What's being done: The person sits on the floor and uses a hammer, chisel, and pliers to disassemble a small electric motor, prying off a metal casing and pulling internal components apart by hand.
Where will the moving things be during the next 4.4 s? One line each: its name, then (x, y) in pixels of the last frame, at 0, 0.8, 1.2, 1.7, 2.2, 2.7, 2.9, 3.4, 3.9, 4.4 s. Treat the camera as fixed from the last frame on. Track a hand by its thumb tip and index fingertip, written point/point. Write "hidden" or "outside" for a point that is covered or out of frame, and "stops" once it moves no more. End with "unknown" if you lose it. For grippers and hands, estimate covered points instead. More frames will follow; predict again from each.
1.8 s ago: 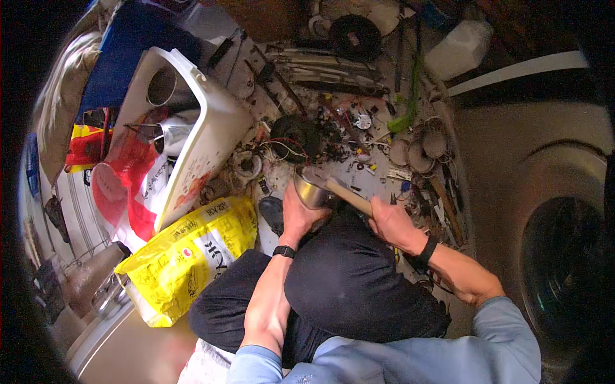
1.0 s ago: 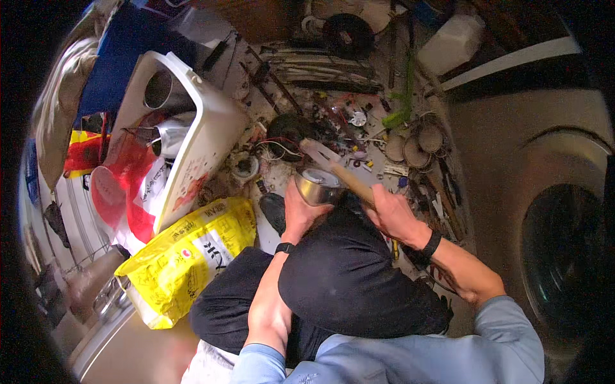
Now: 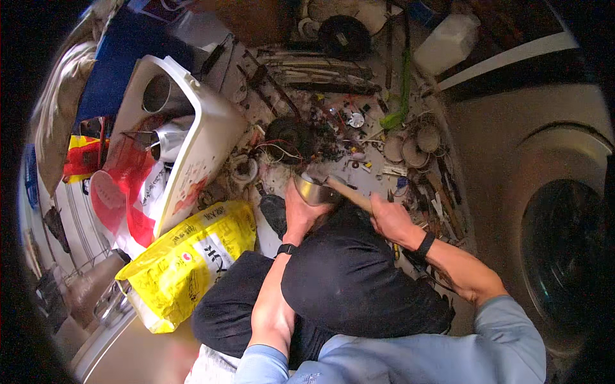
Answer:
wooden-handled claw hammer: (348, 193) (347, 194) (384, 124) (344, 196) (343, 201) (334, 174) (365, 146) (344, 193) (351, 191) (385, 178)
left hand: (330, 204)/(304, 174) (328, 207)/(305, 181) (326, 207)/(303, 179) (327, 205)/(303, 180) (327, 207)/(299, 180) (325, 206)/(298, 180) (325, 210)/(295, 184) (326, 206)/(301, 179) (325, 209)/(299, 186) (319, 212)/(293, 190)
right hand: (373, 216)/(377, 204) (372, 218)/(376, 206) (376, 174)/(391, 161) (374, 218)/(377, 208) (372, 207)/(373, 200) (365, 205)/(369, 192) (365, 192)/(374, 174) (376, 213)/(377, 203) (383, 208)/(384, 201) (394, 208)/(398, 201)

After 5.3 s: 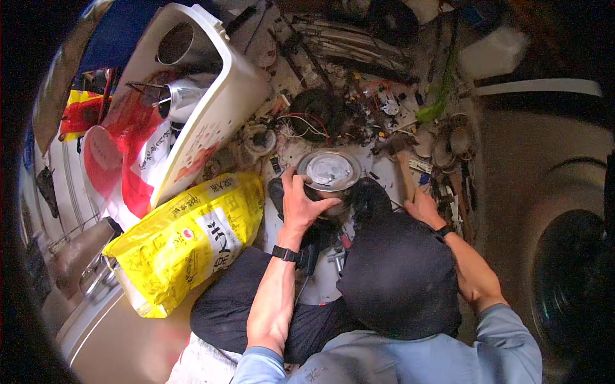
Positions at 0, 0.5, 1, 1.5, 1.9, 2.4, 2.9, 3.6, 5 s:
stainless steel kettle body: (329, 182) (325, 186) (320, 192) (335, 174) (344, 172) (336, 185) (335, 191) (340, 192) (350, 165)
rusty steel chisel: hidden hidden hidden hidden hidden (381, 105) (371, 92) (507, 6) (469, 130)
round aluminium heating plate: (330, 170) (325, 174) (317, 180) (333, 171) (341, 167) (331, 165) (333, 172) hidden hidden
left hand: (336, 200)/(310, 177) (337, 200)/(307, 185) (327, 203)/(300, 194) (341, 205)/(315, 192) (348, 196)/(322, 181) (340, 183)/(314, 173) (340, 204)/(313, 174) (343, 194)/(315, 169) (349, 145)/(316, 132)
right hand: (407, 201)/(416, 194) (402, 198)/(409, 195) (402, 192)/(406, 189) (358, 172)/(361, 154) (364, 169)/(369, 156) (388, 120)/(391, 116) (377, 113)/(380, 106) (508, 21)/(486, 23) (447, 152)/(442, 141)

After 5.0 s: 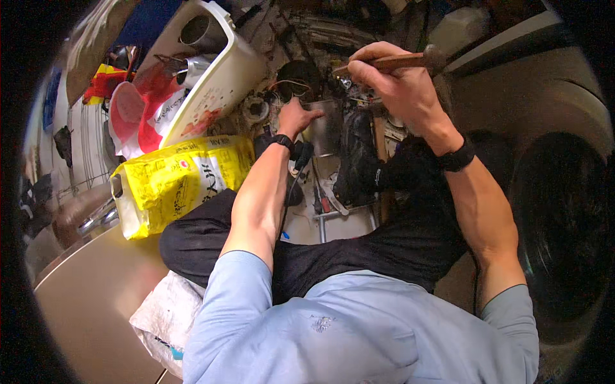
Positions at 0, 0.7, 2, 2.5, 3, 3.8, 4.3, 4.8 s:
stainless steel kettle body: (325, 129) (324, 154) (311, 158) (311, 154) (316, 161) stops
wooden-handled claw hammer: (381, 139) (381, 139) (381, 139) (381, 139) (381, 139) (381, 139) (380, 132) (392, 124)
rusty steel chisel: (389, 63) (372, 64) (325, 109) (324, 117) (315, 119) (295, 113) (270, 127) (277, 127)
left hand: (324, 111)/(298, 102) (324, 149)/(295, 130) (291, 148)/(290, 144) (292, 148)/(294, 146) (305, 125)/(308, 104) (310, 107)/(318, 109) (276, 114)/(278, 131) (283, 108)/(289, 121)
right hand: (353, 66)/(354, 64) (338, 67)/(340, 70) (312, 115)/(319, 116) (308, 124)/(314, 127) (307, 129)/(308, 126) (412, 150)/(410, 144) (383, 153)/(391, 145) (390, 137)/(398, 131)

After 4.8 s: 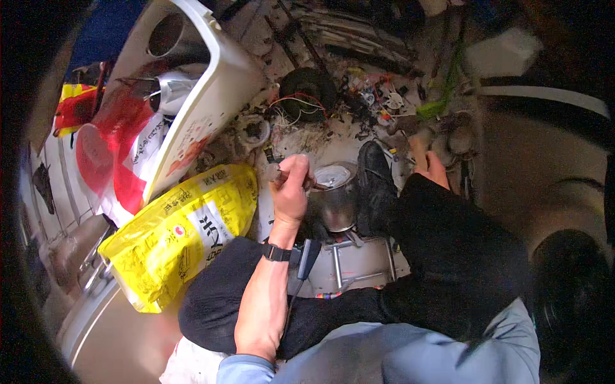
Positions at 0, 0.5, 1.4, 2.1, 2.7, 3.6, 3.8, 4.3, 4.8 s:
wooden-handled claw hammer: (419, 156) hidden (273, 264) (423, 132) (402, 151) stops
rusty steel chisel: (296, 181) (301, 173) (315, 161) (307, 176) (288, 182) (321, 198) (324, 200) (325, 209) (329, 204)
left hand: (302, 156)/(310, 172) (310, 144)/(314, 165) (328, 143)/(329, 162) (321, 161)/(319, 180) (326, 175)/(320, 153) (341, 197)/(300, 181) stops
right hand: (415, 169)/(422, 159) (409, 4)/outside (361, 200)/(349, 160) (426, 143)/(426, 133) (251, 186)/(260, 170) (338, 166)/(332, 174) (342, 170)/(337, 177) (340, 223)/(336, 222) (346, 172)/(340, 175)

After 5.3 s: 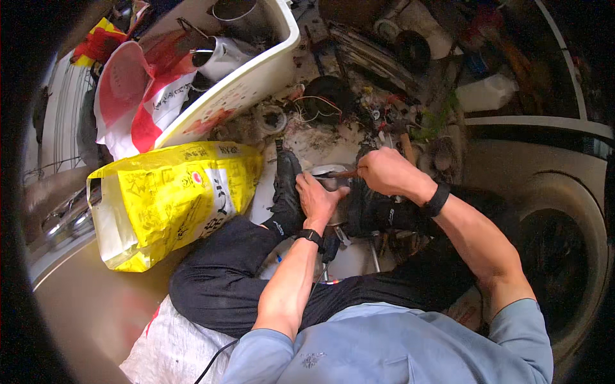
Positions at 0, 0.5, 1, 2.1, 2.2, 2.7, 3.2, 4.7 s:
rusty steel chisel: (346, 174) (345, 154) (349, 173) (335, 170) (331, 159) (361, 115) (407, 141) hidden
round aluminium heating plate: (329, 171) (328, 171) (333, 169) (325, 172) (321, 173) (319, 127) (319, 127) (327, 143)
left hand: (345, 191)/(307, 173) (344, 192)/(308, 174) (346, 192)/(309, 172) (345, 188)/(307, 173) (343, 191)/(305, 174) (341, 190)/(306, 174) (322, 161)/(307, 159) (307, 148)/(311, 146)
right hand: (363, 172)/(362, 168) (355, 111)/(350, 111) (373, 154)/(367, 153) (340, 155)/(337, 151) (331, 134)/(327, 132) (358, 106)/(354, 103) (385, 153)/(384, 153) (389, 134)/(365, 142)

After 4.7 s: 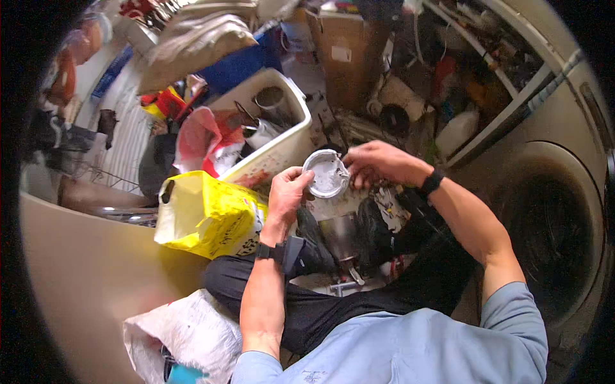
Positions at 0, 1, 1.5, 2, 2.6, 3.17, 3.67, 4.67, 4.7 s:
round aluminium heating plate: (326, 174) (310, 122) (302, 137) (312, 149) (306, 156) (309, 152) (304, 151) (288, 165) (288, 165)
left hand: (313, 173)/(316, 175) (295, 123)/(303, 134) (288, 136)/(281, 116) (300, 141)/(299, 128) (287, 138)/(297, 133) (287, 135)/(296, 136) (295, 149)/(299, 142) (303, 214)/(304, 221) (304, 217)/(306, 225)
right hand: (351, 155)/(345, 167) (327, 114)/(324, 118) (326, 127)/(322, 115) (320, 141)/(321, 143) (320, 146)/(314, 149) (322, 146)/(318, 145) (329, 151)/(320, 133) (349, 157)/(350, 156) (347, 160)/(349, 159)

